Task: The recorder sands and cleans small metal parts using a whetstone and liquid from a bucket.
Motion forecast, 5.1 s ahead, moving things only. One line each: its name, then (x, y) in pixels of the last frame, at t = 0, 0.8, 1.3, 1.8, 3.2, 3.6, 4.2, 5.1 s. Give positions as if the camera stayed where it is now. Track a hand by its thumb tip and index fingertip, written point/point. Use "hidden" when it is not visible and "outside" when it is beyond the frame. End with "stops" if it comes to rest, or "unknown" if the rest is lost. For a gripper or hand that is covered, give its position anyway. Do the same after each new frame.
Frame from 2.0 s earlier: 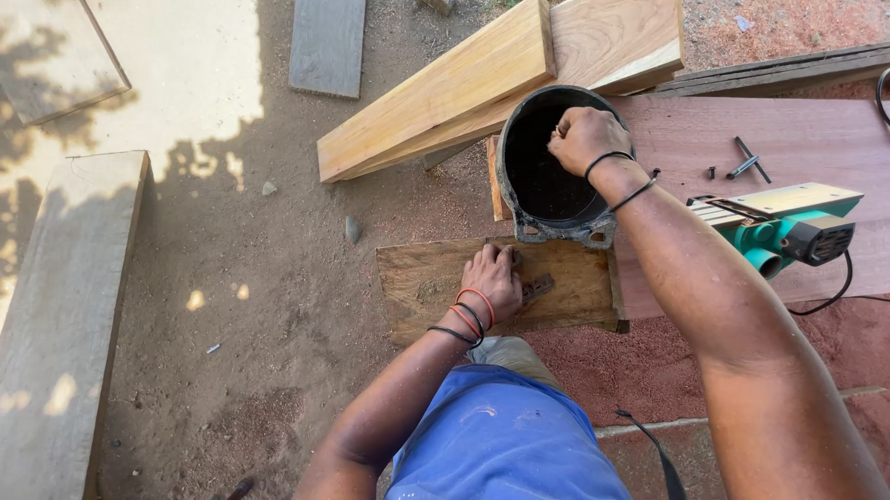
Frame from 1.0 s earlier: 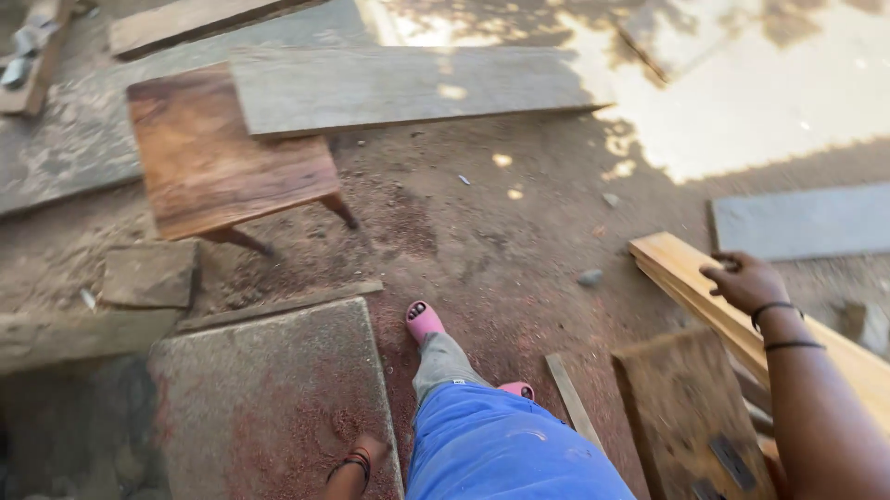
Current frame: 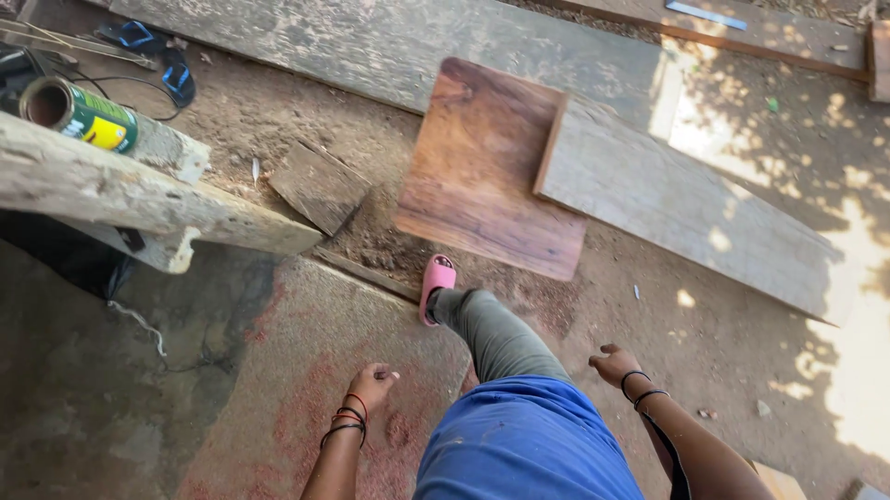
long dark rectangular whetstone: hidden outside outside outside outside outside (331, 125) (398, 373)
worn grey-brown whetstone: hidden outside outside outside outside outside outside (527, 144)
left hand: (398, 372)/(387, 366) (330, 238)/(323, 243) (301, 90)/(298, 93) (354, 42)/(353, 41) outside unknown
right hand: (590, 360)/(604, 348) (539, 319)/(547, 325) unknown

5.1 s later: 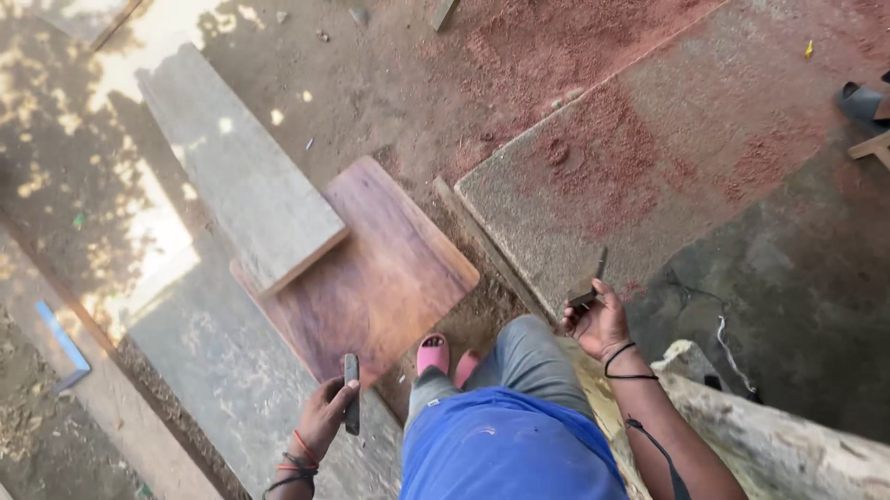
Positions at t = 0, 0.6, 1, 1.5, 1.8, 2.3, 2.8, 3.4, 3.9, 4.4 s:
long dark rectangular whetstone: (591, 285) (664, 183) (650, 67) outside outside outside stops
worn grey-brown whetstone: (350, 393) (492, 224) (503, 142) (469, 78) outside outside outside outside outside outside
left hand: (352, 384)/(356, 383) (494, 216)/(488, 231) (507, 138)/(492, 154) (473, 71)/(454, 95) outside/(450, 8) outside outside outside outside outside
right hand: (597, 280)/(572, 293) (661, 193)/(652, 208) (639, 100)/(644, 111) outside outside outside outside outside outside outside

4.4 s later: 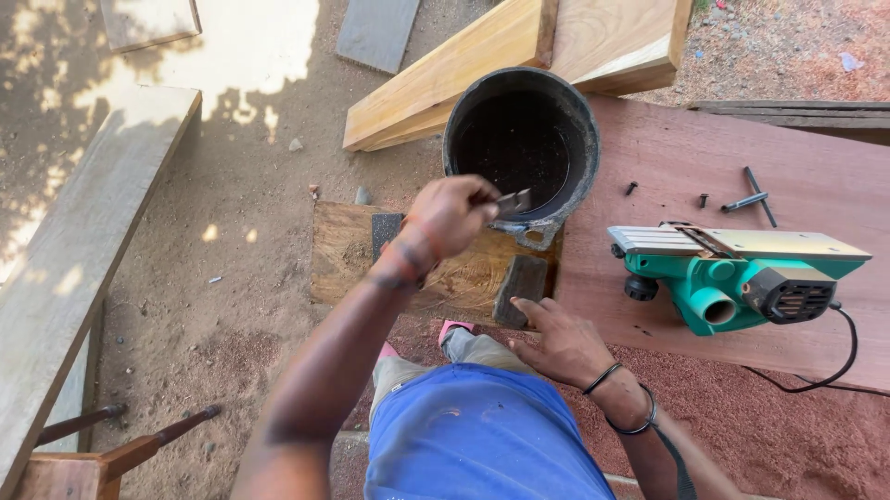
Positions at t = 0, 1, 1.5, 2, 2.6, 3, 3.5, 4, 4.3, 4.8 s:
slotted metal planer blade: (509, 203) (516, 146) (525, 151) (527, 145) (508, 152) (501, 156) (499, 160) (494, 172) (491, 184) (490, 184)
left hand: (494, 210)/(493, 197) (501, 164)/(501, 154) (499, 159)/(513, 149) (504, 132)/(484, 114) (502, 174)/(499, 162) (496, 191)/(491, 177) (492, 197)/(482, 186) (492, 184)/(487, 171) stops
right hand: (514, 347)/(515, 297) (539, 183)/(538, 181) (541, 152)/(527, 129) (529, 174)/(526, 163) (515, 187)/(516, 171) (509, 187)/(510, 175) (506, 191)/(508, 178) (502, 203)/(501, 186) stops

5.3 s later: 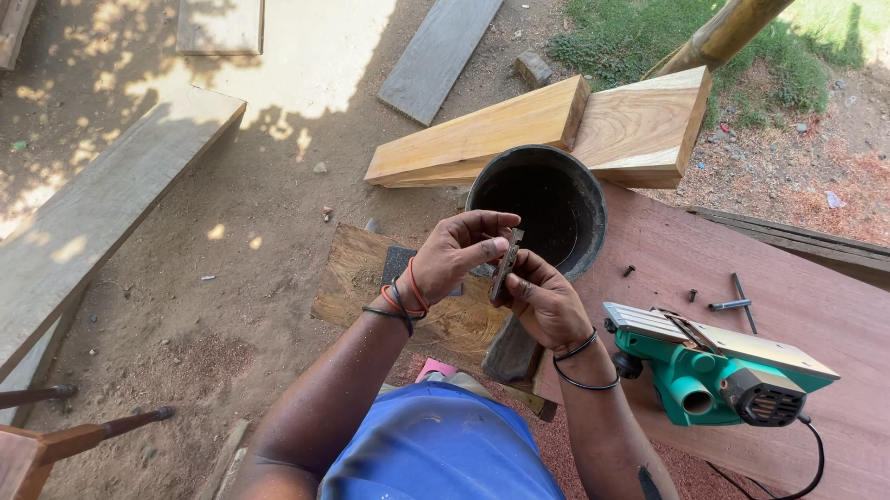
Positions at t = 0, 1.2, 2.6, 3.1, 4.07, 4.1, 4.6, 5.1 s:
slotted metal planer blade: (506, 265) (521, 225) (433, 305) (494, 322) (483, 225) (465, 236) (400, 290) (380, 303)
slotted metal planer blade: (455, 289) (455, 289) hidden (449, 294) (355, 280) (356, 279) (348, 282) (348, 282)
left hand: (500, 244)/(513, 221) (410, 302)/(378, 276) (422, 314)/(423, 301) (444, 305)/(450, 290) (350, 284)/(344, 284) (351, 286)/(345, 285) (374, 315)/(367, 302) (381, 319)/(384, 324)
right hand: (516, 276)/(504, 261) (524, 236)/(526, 226) (442, 306)/(433, 302) (511, 334)/(496, 318) (467, 254)/(493, 227) (451, 261)/(476, 231) (388, 310)/(414, 277) (352, 340)/(375, 300)

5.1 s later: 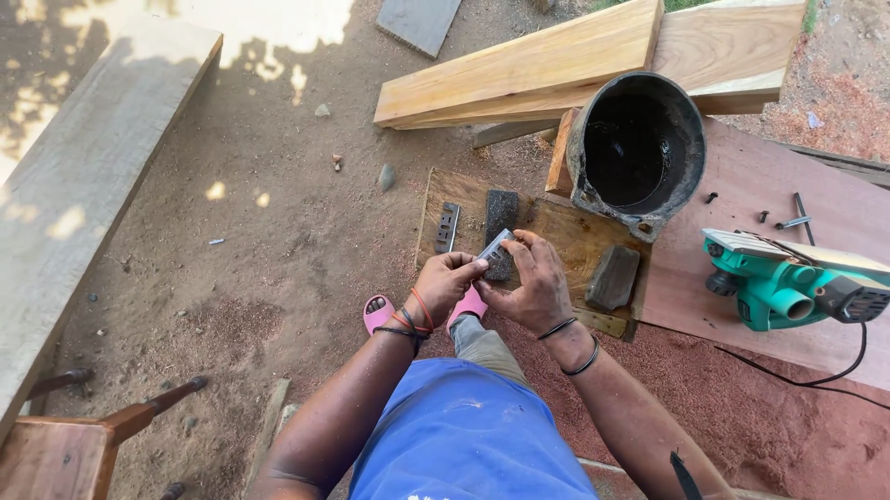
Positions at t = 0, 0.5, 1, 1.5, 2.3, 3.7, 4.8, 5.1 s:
slotted metal planer blade: (494, 246) (497, 251) (502, 245) (506, 235) (508, 217) (487, 236) (487, 271) (485, 271)
left hand: (484, 263)/(484, 269) (476, 268)/(476, 276) (385, 326)/(379, 321) (293, 382)/(280, 389) (311, 367)/(301, 373) (315, 357)/(305, 362) (318, 351)/(311, 357) (319, 358)/(309, 364)
right hand: (481, 283)/(506, 241) (477, 276)/(508, 242) (481, 265)/(509, 243) (484, 250)/(512, 243) (485, 231)/(514, 226) (465, 251)/(494, 236) (464, 291)/(491, 268) (462, 292)/(489, 265)

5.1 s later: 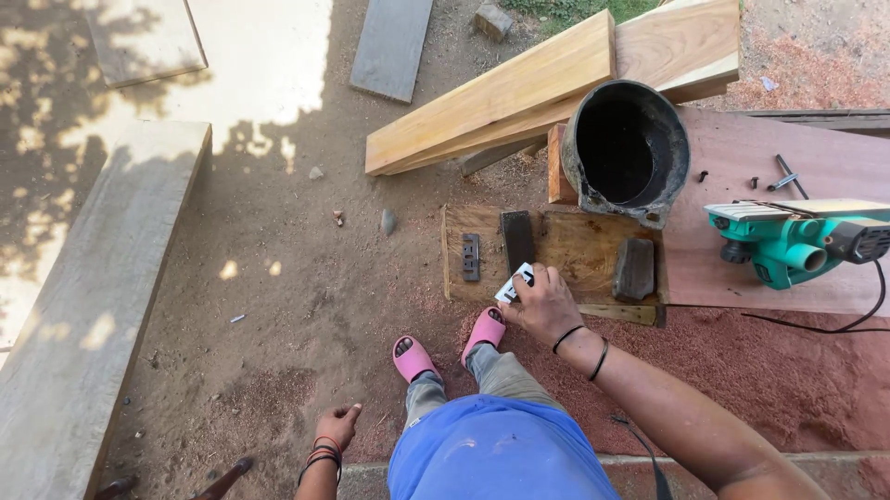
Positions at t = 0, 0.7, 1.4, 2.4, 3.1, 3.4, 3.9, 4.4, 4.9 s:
slotted metal planer blade: (515, 283) (520, 284) (526, 268) (529, 272) (529, 264) (526, 276) (529, 223) (527, 277) (531, 219)
right hand: (498, 307)/(516, 277) (501, 306)/(524, 282) (507, 287)/(530, 271) (511, 289)/(532, 270) (509, 270)/(534, 255) (506, 281)/(531, 266) (509, 242)/(534, 231) (510, 282)/(532, 265) (512, 236)/(537, 227)

